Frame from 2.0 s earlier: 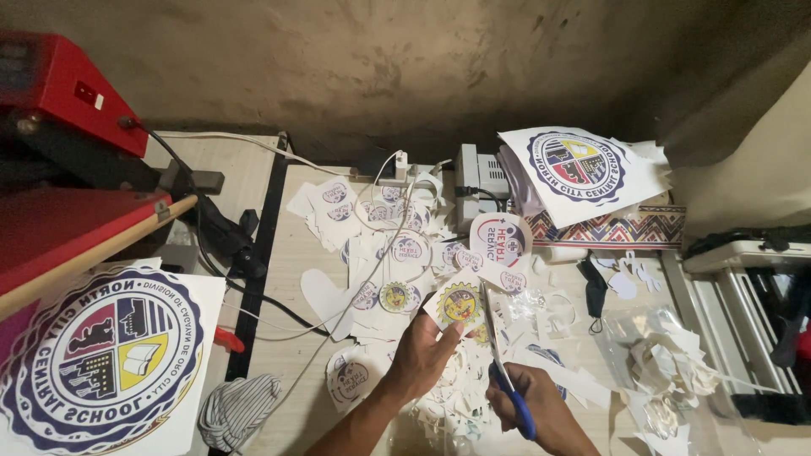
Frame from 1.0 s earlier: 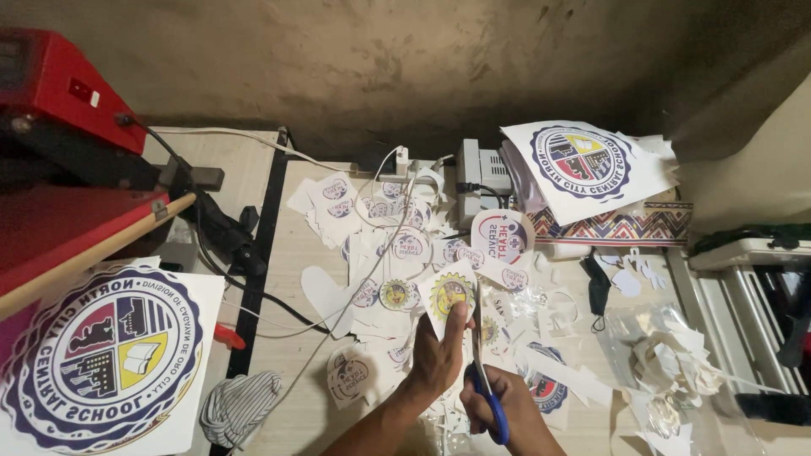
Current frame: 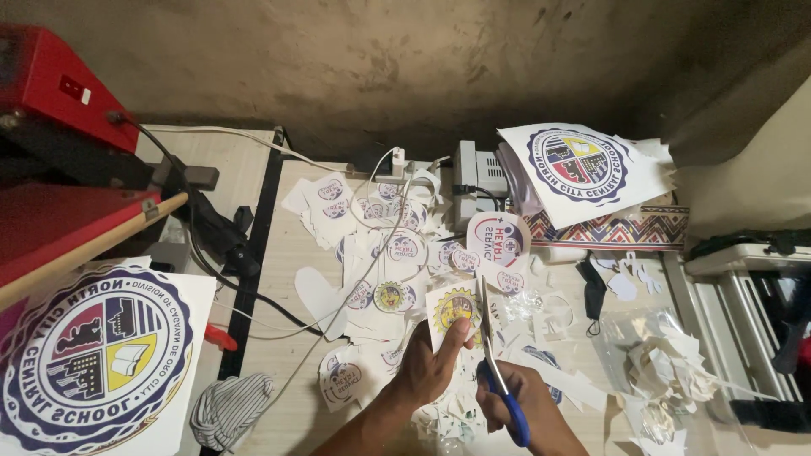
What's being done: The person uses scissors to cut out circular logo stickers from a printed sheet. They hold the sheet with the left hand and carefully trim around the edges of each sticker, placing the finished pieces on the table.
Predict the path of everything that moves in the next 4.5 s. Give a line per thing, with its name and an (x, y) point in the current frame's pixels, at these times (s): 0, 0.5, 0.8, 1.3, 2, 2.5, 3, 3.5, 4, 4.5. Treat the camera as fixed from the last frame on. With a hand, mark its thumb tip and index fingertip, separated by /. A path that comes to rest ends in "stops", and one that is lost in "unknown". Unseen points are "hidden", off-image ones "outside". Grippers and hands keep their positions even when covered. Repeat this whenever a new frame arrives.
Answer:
blue-handled scissors: (493, 365) (498, 368) (503, 368) (517, 371) (489, 368) (497, 368) (507, 367) (521, 374) (516, 372) (484, 369)
left hand: (460, 320)/(466, 335) (461, 322)/(462, 344) (461, 322)/(462, 344) (461, 324)/(460, 339) (463, 305)/(471, 312) (468, 319)/(472, 338) (466, 319)/(466, 336) (468, 324)/(476, 319) (467, 320)/(474, 323) (458, 306)/(457, 339)
right hand: (476, 391)/(483, 397) (489, 404)/(495, 403) (493, 403)/(501, 406) (508, 408)/(520, 413) (470, 405)/(479, 408) (478, 401)/(483, 402) (497, 404)/(506, 405) (516, 412)/(525, 412) (507, 412)/(515, 415) (464, 400)/(472, 405)

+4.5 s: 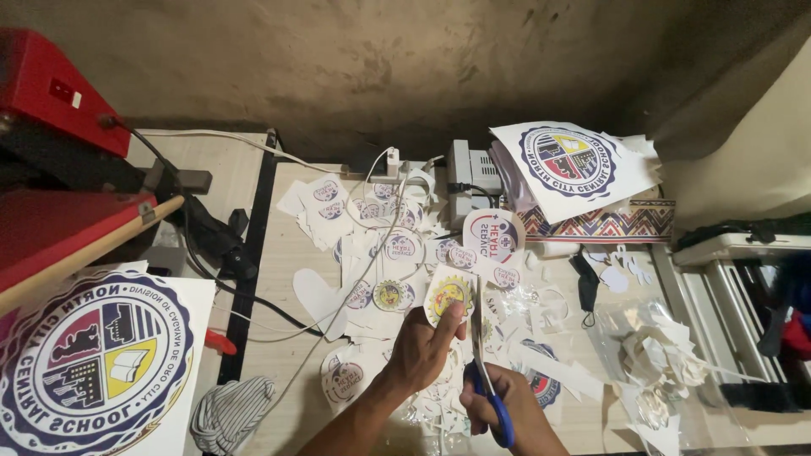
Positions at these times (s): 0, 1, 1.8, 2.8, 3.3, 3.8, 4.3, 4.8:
blue-handled scissors: (480, 364) (493, 366) (478, 368) (500, 371) (511, 370) (520, 369) (482, 367) (484, 367)
yellow gear logo sticker: (450, 299) (447, 308) (449, 320) (452, 321) (451, 319) (452, 322) (444, 293) (460, 316)
left hand: (453, 302)/(452, 335) (452, 314)/(448, 346) (457, 320)/(461, 338) (462, 321)/(463, 343) (461, 320)/(461, 341) (461, 322)/(457, 343) (464, 308)/(463, 327) (468, 321)/(464, 348)
right hand: (461, 396)/(469, 400) (482, 400)/(492, 404) (463, 407)/(466, 401) (491, 406)/(504, 409) (502, 406)/(515, 412) (516, 406)/(531, 412) (468, 396)/(474, 400) (466, 399)/(471, 401)

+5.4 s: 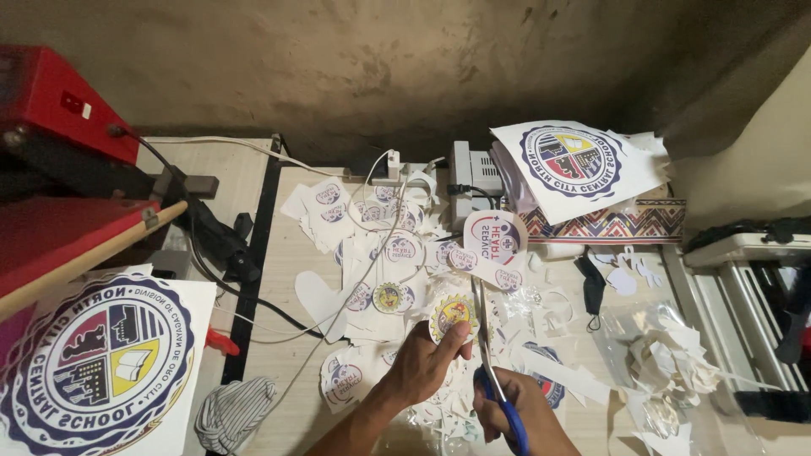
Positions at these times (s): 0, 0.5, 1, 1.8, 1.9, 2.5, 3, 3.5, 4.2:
blue-handled scissors: (489, 369) (497, 366) (514, 366) (508, 367) (494, 371) (489, 369) (501, 374) (513, 381) (507, 385)
yellow gear logo sticker: (454, 318) (452, 317) (448, 316) (444, 306) (441, 304) (454, 324) (454, 329) (454, 333) (449, 348)
left hand: (460, 322)/(460, 354) (459, 321)/(454, 355) (455, 323)/(451, 349) (460, 323)/(466, 328) (460, 317)/(463, 314) (462, 324)/(459, 335) (463, 327)/(452, 349) (464, 333)/(460, 344) (459, 349)/(459, 363)
right hand: (478, 408)/(479, 404) (489, 401)/(501, 405) (508, 405)/(519, 408) (498, 407)/(512, 410) (485, 406)/(497, 411) (473, 409)/(480, 410) (492, 411)/(505, 415) (508, 421)/(518, 422) (495, 430)/(495, 423)

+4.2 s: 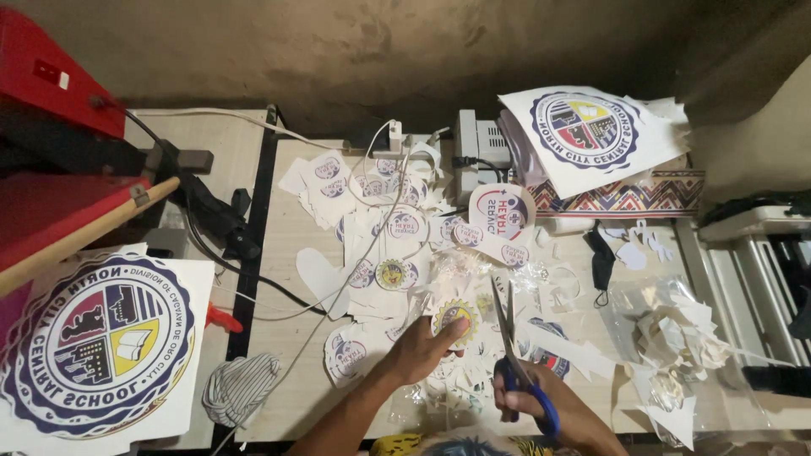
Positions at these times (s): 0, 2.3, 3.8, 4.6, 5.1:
blue-handled scissors: (513, 358) (501, 305) (554, 333) (555, 333) (534, 324)
yellow gear logo on square paper: hidden hidden (516, 335) (515, 333) (484, 334)
right hand: (500, 402)/(500, 396) (503, 337)/(513, 323) (530, 345)/(538, 343) (526, 343)/(538, 345) (503, 339)/(515, 337)

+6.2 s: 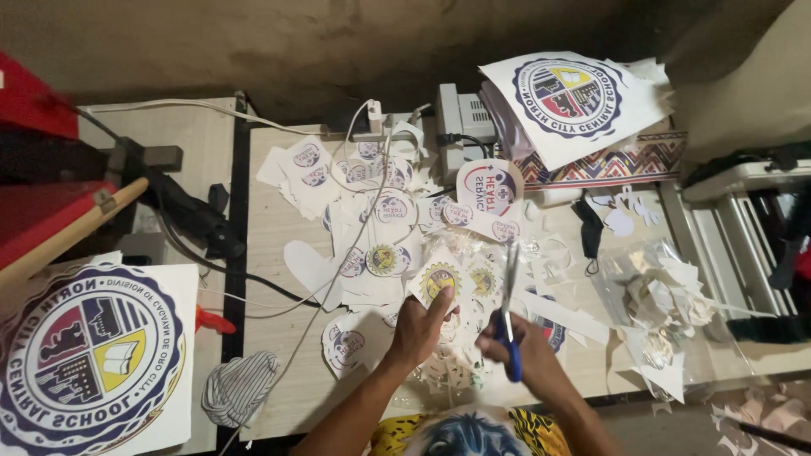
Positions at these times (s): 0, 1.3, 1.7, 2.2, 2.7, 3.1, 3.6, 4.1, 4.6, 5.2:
blue-handled scissors: (506, 317) (476, 337) (481, 337) (493, 341) (498, 339) (510, 338) (507, 336) (475, 343) (479, 332) (490, 334)
left hand: (451, 293)/(455, 313) (460, 291)/(465, 300) (461, 289)/(466, 296) (460, 289)/(463, 300) (457, 292)/(464, 297) (455, 293)/(464, 290) (455, 299)/(458, 297) (443, 276)/(453, 289) (458, 295)/(459, 313) (456, 292)/(457, 314)
right hand: (480, 341)/(489, 332) (457, 369)/(463, 372) (466, 368)/(471, 371) (479, 369)/(489, 374) (491, 371)/(499, 375) (507, 371)/(518, 374) (500, 374)/(510, 377) (461, 374)/(468, 380) (460, 369)/(465, 367) (479, 367)/(487, 370)

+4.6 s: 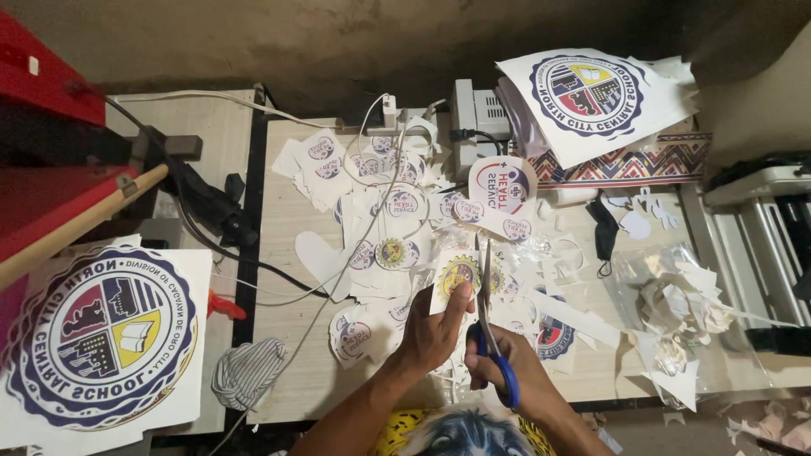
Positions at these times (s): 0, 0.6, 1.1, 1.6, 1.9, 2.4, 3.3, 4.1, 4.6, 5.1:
blue-handled scissors: (485, 324) (497, 327) (510, 329) (524, 332) (529, 335) (486, 330) (496, 325) (522, 332) (536, 336) (513, 327)
yellow gear logo on square paper: (459, 277) (457, 275) (456, 276) (457, 279) (457, 280) (452, 262) (460, 279) (462, 284) (461, 288) (464, 261)
left hand: (465, 286)/(465, 305) (463, 283)/(464, 305) (459, 286)/(461, 301) (460, 290)/(458, 308) (459, 290)/(461, 296) (460, 266)/(467, 286) (472, 286)/(470, 309) (472, 294)/(464, 315) (470, 297)/(460, 318) (474, 292)/(477, 296)
right hand: (465, 360)/(470, 359) (484, 358)/(492, 363) (501, 362)/(512, 367) (519, 368)/(534, 372) (524, 373)/(542, 377) (468, 365)/(479, 368) (481, 358)/(489, 359) (519, 371)/(537, 373) (536, 376)/(550, 373) (500, 364)/(509, 365)

